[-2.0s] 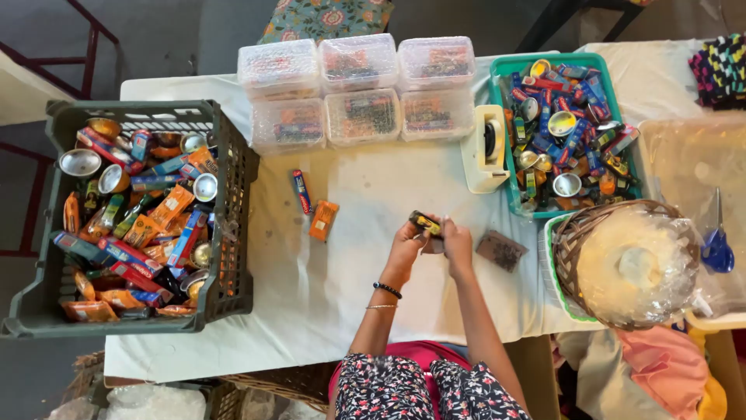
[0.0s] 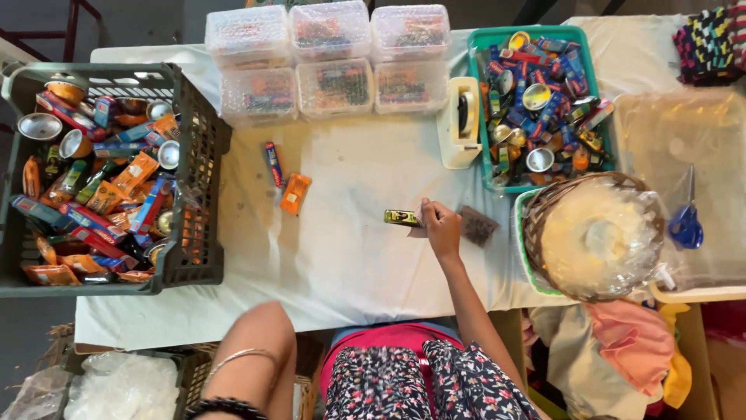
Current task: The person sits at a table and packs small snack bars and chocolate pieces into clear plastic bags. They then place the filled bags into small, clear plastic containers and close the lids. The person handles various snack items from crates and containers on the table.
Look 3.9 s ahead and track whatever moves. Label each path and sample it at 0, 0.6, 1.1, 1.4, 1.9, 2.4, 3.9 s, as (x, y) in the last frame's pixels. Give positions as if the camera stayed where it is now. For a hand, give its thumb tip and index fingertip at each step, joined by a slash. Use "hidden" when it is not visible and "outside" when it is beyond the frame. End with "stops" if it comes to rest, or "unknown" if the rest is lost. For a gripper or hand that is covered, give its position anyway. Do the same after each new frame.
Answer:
miniature dark bottle with yellow label: (403, 217) (418, 211) (402, 212) (398, 213) (396, 209) (396, 203) (413, 161)
folded brown sandpaper piece: (420, 230) (432, 216) (421, 214) (422, 211) (416, 206) (415, 204) (430, 193)
right hand: (425, 198)/(425, 216) (436, 198)/(433, 207) (426, 195)/(423, 204) (425, 195)/(426, 202) (420, 190)/(419, 195) (418, 189)/(420, 192) (444, 194)/(433, 182)

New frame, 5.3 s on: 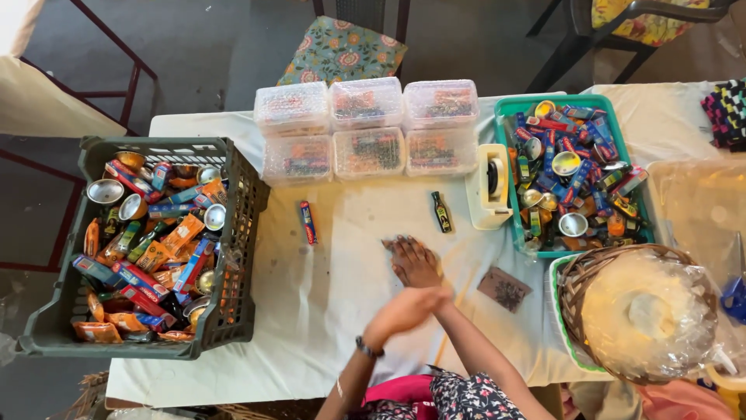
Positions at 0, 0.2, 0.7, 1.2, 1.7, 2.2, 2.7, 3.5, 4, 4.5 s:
small orange snack packet: hidden hidden hidden (421, 266) (418, 258) (419, 264) (400, 262) (400, 262) (394, 264) (392, 259)
folded brown sandpaper piece: (395, 245) (395, 247) (406, 242) (435, 244) (400, 252) (437, 250) (447, 280) (445, 289) (430, 277) (376, 260)
left hand: (437, 300)/(427, 308) (499, 318)/(480, 323) outside (401, 299)/(395, 274) (414, 302)/(409, 282) (409, 294)/(407, 264) (357, 315)/(347, 290) (401, 305)/(399, 281) (406, 312)/(399, 280) (407, 311)/(397, 285)
right hand: (394, 267)/(396, 242) (394, 269)/(396, 243) (397, 269)/(402, 245) (436, 252)/(443, 242) (409, 282)/(406, 261) (433, 279)/(433, 264) (451, 314)/(447, 290) (449, 324)/(444, 301) (437, 293)/(432, 276) (389, 284)/(380, 265)

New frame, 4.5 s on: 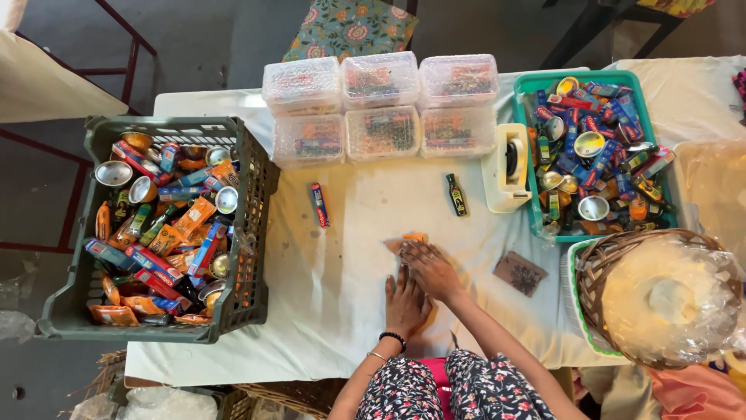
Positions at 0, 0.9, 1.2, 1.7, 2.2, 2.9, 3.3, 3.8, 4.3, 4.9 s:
small orange snack packet: (414, 245) (418, 226) (419, 220) (421, 215) (420, 216) (417, 218) (413, 232) (416, 233) (413, 230) (410, 227)
folded brown sandpaper piece: (399, 246) (412, 222) (449, 232) (404, 218) (407, 201) (419, 201) (447, 234) (442, 241) (414, 245) (409, 226)
left hand: (429, 296)/(418, 270) (428, 296)/(418, 265) (422, 278)/(411, 247) (425, 265)/(411, 242) (425, 263)/(413, 236) (424, 263)/(405, 237) (424, 270)/(402, 245) (428, 273)/(417, 249) stops
right hand: (412, 270)/(403, 251) (422, 234)/(417, 228) (447, 238)/(444, 230) (407, 246)/(406, 229) (408, 225)/(407, 203) (422, 211)/(423, 202) (444, 235)/(444, 226) (441, 252)/(439, 229) (420, 247)/(411, 239) (415, 230)/(407, 225)

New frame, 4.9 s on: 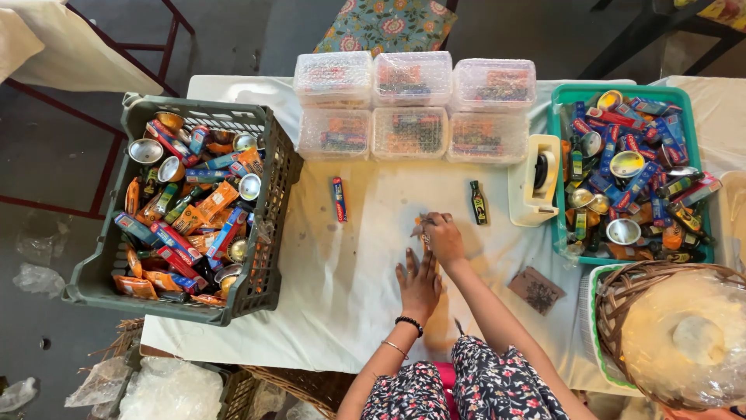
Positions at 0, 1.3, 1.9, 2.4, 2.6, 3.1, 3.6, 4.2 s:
small orange snack packet: (423, 228) (425, 233) (423, 227) (426, 246) (426, 250) (430, 235) (425, 238) (426, 242)
folded brown sandpaper piece: (422, 226) (433, 232) (455, 273) (458, 282) (456, 279) (456, 277) (421, 257) (424, 230)
left hand: (438, 276)/(431, 252) (436, 276)/(431, 250) (436, 240)/(421, 229) (430, 234)/(413, 215) (429, 241)/(425, 229) (432, 247)/(434, 242) (430, 278)/(426, 256) (433, 281)/(431, 257)
right hand: (428, 231)/(421, 225) (438, 238)/(430, 227) (458, 281)/(450, 270) (463, 286)/(455, 276) (463, 286)/(455, 276) (462, 286)/(455, 276) (422, 258)/(417, 251) (425, 229)/(420, 222)

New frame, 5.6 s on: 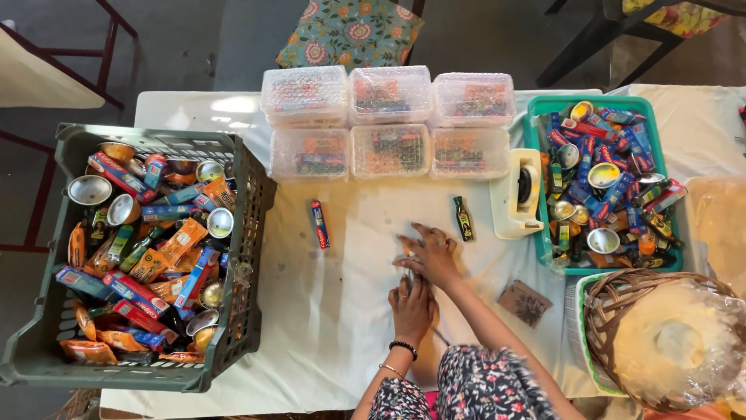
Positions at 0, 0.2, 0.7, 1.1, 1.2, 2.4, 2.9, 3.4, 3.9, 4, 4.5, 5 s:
small orange snack packet: (411, 253) (413, 249) (416, 254) (413, 247) (414, 248) (456, 230) stops
small blue and red oblong pack: (319, 224) (319, 224) (319, 224) (319, 224) (319, 224) (318, 221) (423, 283) (425, 270) (420, 263) (422, 267) stops
folded brown sandpaper piece: hidden hidden hidden hidden hidden hidden (464, 320) (469, 296) (409, 282) (409, 285) (433, 252) (432, 259)
left hand: (430, 296)/(424, 278) (430, 296)/(424, 275) (424, 299)/(424, 272) (426, 295)/(421, 276) (427, 295)/(423, 274) (342, 246)/(331, 231) (418, 318)/(421, 293) (416, 302)/(421, 285) (409, 286)/(398, 270) stops
right hand: (402, 266)/(401, 243) (400, 255)/(411, 226) (427, 239)/(430, 241) (401, 260)/(412, 225) (402, 258)/(412, 227) (470, 289)/(472, 280) (462, 325)/(463, 314) (462, 293)/(464, 286) (416, 293)/(408, 277) (414, 296)/(405, 278) (436, 263)/(429, 247) (434, 273)/(421, 257)

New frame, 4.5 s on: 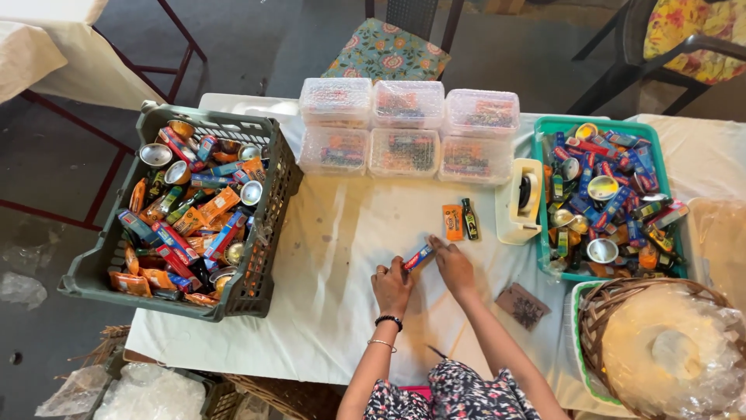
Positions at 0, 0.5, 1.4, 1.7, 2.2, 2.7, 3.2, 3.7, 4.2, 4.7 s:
small blue and red oblong pack: (418, 257) (419, 255) (425, 255) (415, 255) (421, 247) (404, 248) (420, 247) (376, 237) stops
folded brown sandpaper piece: (435, 244) (433, 249) (403, 261) (433, 240) (411, 247) (421, 235) (406, 253) (471, 267) (481, 264) (475, 261)
left hand: (407, 273)/(401, 260) (406, 272)/(398, 257) (402, 266)/(397, 256) (403, 259)/(401, 256) (402, 258)/(399, 256) (390, 247)/(399, 262) (401, 246)/(407, 253) (379, 253)/(401, 257) (311, 259)/(348, 179) (430, 333)/(412, 313)
right hand: (437, 254)/(431, 239) (433, 262)/(423, 246) (408, 273)/(401, 255) (435, 251)/(433, 239) (413, 255)/(411, 238) (426, 244)/(417, 228) (406, 268)/(403, 243) (472, 274)/(466, 258) (482, 280)/(478, 258) (479, 274)/(473, 254)

